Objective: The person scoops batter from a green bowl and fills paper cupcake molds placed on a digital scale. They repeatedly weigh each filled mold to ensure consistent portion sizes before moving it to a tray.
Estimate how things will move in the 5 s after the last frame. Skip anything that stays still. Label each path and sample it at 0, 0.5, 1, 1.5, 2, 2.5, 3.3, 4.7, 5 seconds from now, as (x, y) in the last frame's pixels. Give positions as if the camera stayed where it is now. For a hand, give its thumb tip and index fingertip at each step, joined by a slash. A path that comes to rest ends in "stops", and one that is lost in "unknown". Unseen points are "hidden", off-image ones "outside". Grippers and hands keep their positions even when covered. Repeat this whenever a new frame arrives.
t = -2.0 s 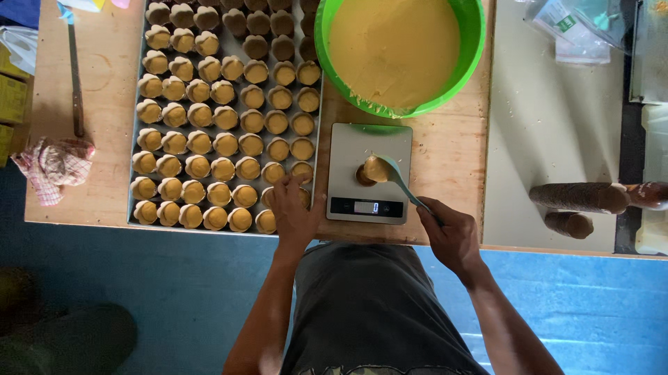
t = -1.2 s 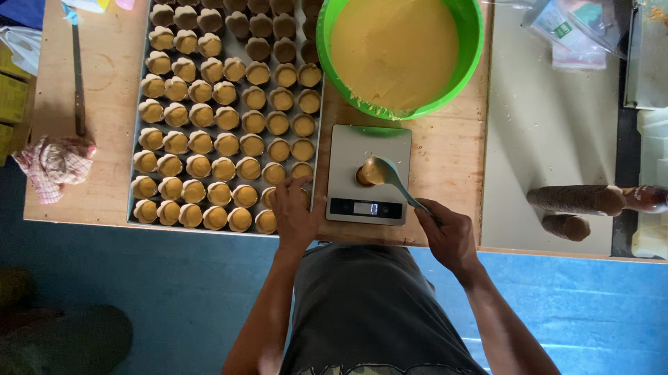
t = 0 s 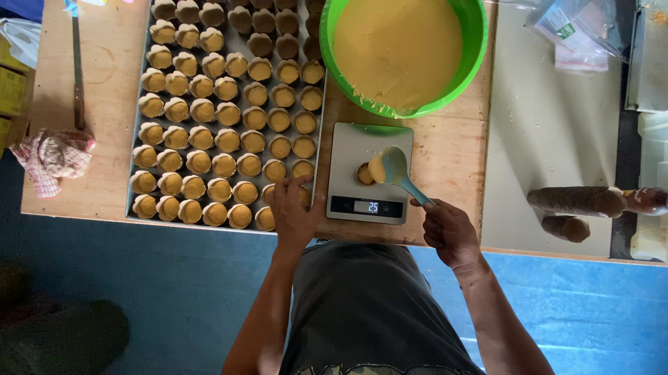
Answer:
light blue plastic spoon: (402, 178) (403, 176) (402, 177) (396, 180) (388, 183) (386, 184) (395, 181) (434, 137) (417, 90)
left hand: (320, 194)/(308, 177) (321, 195)/(307, 179) (323, 196)/(308, 180) (323, 200)/(309, 180) (319, 195)/(308, 178) (320, 197)/(307, 181) (320, 200)/(307, 184) (359, 192)/(356, 164) (353, 193)/(346, 166)
right hand: (426, 206)/(415, 201) (429, 205)/(419, 202) (425, 205)/(418, 201) (415, 215)/(412, 205) (407, 219)/(403, 207) (403, 218)/(400, 209) (418, 206)/(407, 204) (450, 180)/(442, 173) (422, 140)/(417, 132)

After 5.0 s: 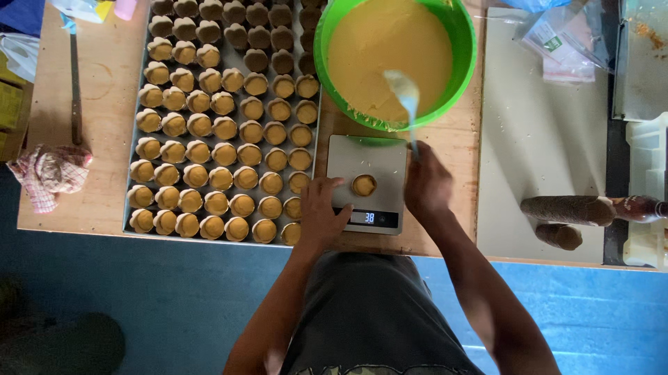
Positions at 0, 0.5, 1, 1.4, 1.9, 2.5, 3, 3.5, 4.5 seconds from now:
light blue plastic spoon: (410, 105) (389, 136) (418, 147) (391, 188) (375, 197) (380, 191) (390, 121) (393, 123) (386, 191)
left hand: (350, 206)/(342, 179) (340, 212)/(331, 189) (343, 214)/(334, 189) (349, 215)/(343, 192) (362, 218)/(357, 193) (359, 219)/(351, 195) (344, 225)/(334, 200) (348, 216)/(339, 189) (354, 215)/(347, 191)
right hand: (416, 154)/(411, 146) (402, 178)/(405, 171) (430, 186)/(422, 186) (406, 225)/(407, 223) (387, 230)/(393, 234) (400, 221)/(391, 230) (399, 163)/(403, 166) (401, 170)/(404, 171) (392, 228)/(400, 232)

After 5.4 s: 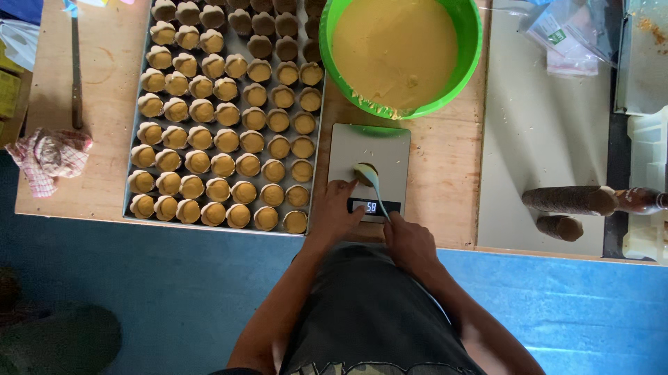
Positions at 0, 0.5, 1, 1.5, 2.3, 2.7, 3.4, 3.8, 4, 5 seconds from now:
light blue plastic spoon: (376, 184) (375, 188) (410, 144) (421, 104) (402, 104) (405, 105) (409, 87) (439, 40) (411, 71) (388, 81)
brown paper cupcake mold: (364, 175) (359, 179) (366, 175) (366, 175) (251, 56) (230, 26) (237, 35) stops
brown paper cupcake mold: (260, 47) (260, 47) (260, 47) (260, 47) (260, 47) (260, 47) (260, 47) (255, 26) (296, 59) (366, 163)
left hand: (363, 206)/(358, 179) (362, 206)/(355, 182) (352, 207)/(344, 181) (362, 197)/(354, 156) (266, 70)/(245, 46) (244, 36)/(220, 3) (260, 32)/(246, 26) (245, 14)/(234, 8) (280, 41)/(268, 26) (359, 156)/(355, 149)
right hand: (386, 224)/(391, 230) (390, 220)/(385, 232) (424, 185)/(412, 193) (423, 149)/(413, 155) (400, 144)/(400, 142) (401, 140)/(399, 143) (407, 123)/(406, 118) (451, 72)/(453, 71) (430, 105)/(429, 99) (412, 98)/(408, 94)

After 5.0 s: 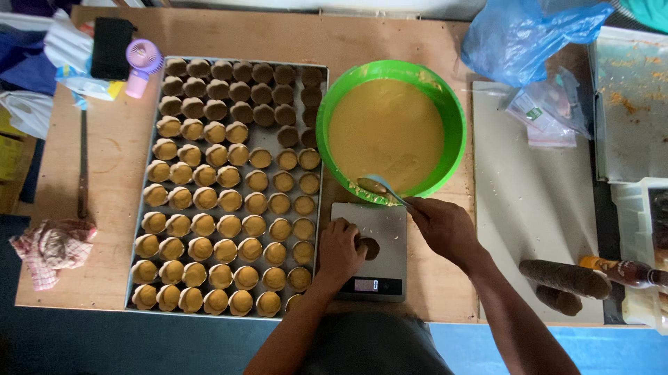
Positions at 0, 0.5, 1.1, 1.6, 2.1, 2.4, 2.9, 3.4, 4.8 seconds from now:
light blue plastic spoon: (385, 189) (382, 193) (398, 258) (396, 270) stops
left hand: (360, 244)/(356, 238) (354, 252)/(344, 240) (300, 285)/(289, 272) (308, 295)/(302, 284) (303, 301)/(298, 288) (301, 300)/(296, 288) (300, 297)/(298, 284) stops
right hand: (408, 206)/(404, 200) (406, 206)/(406, 213) (427, 286)/(425, 280) (424, 298)/(420, 291) (421, 291)/(418, 286) stops

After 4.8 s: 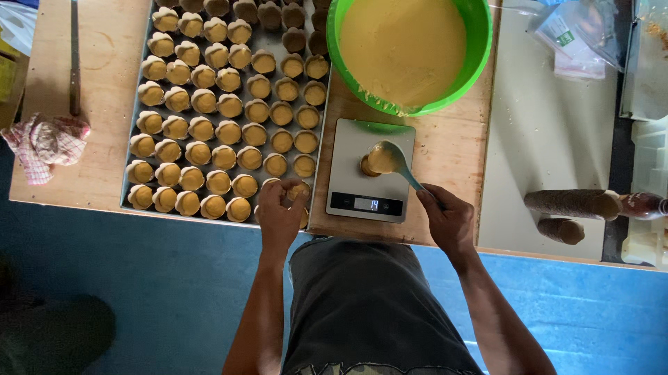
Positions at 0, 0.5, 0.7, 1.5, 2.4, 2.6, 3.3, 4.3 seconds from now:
light blue plastic spoon: (399, 167) (401, 165) (402, 165) (404, 165) (390, 168) (391, 168) (402, 166) (410, 154)
right hand: (422, 191)/(420, 188) (420, 187)/(418, 186) (421, 187)/(420, 185) (427, 194)/(425, 188) (407, 197)/(408, 191) (407, 197)/(407, 191) (420, 188)/(413, 188) (433, 183)/(421, 180)

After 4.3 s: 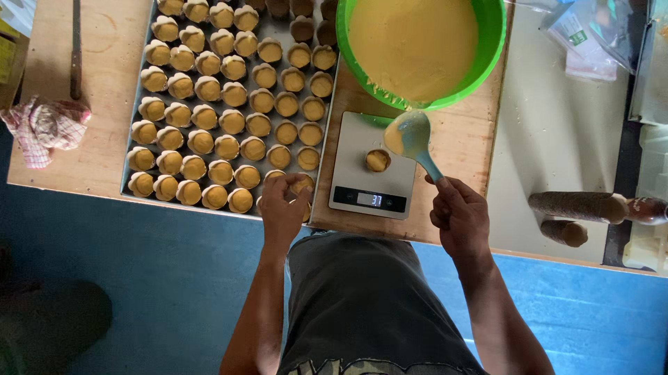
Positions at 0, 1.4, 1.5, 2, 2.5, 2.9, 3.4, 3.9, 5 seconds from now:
light blue plastic spoon: (420, 150) (415, 119) (423, 117) (406, 161) (393, 167) (387, 170) (390, 167) (423, 95) (442, 120)
left hand: (307, 188)/(302, 179) (310, 184)/(303, 175) (308, 184)/(303, 173) (344, 183)/(339, 169) (378, 194)/(365, 169) (377, 194)/(367, 169) (373, 194)/(366, 169) (359, 206)/(354, 187) (352, 203)/(349, 187)
right hand: (442, 180)/(429, 177) (430, 169)/(431, 160) (437, 168)/(440, 164) (420, 199)/(419, 195) (405, 204)/(405, 200) (400, 207)/(396, 206) (410, 199)/(405, 208) (420, 152)/(422, 152) (445, 173)/(447, 179)

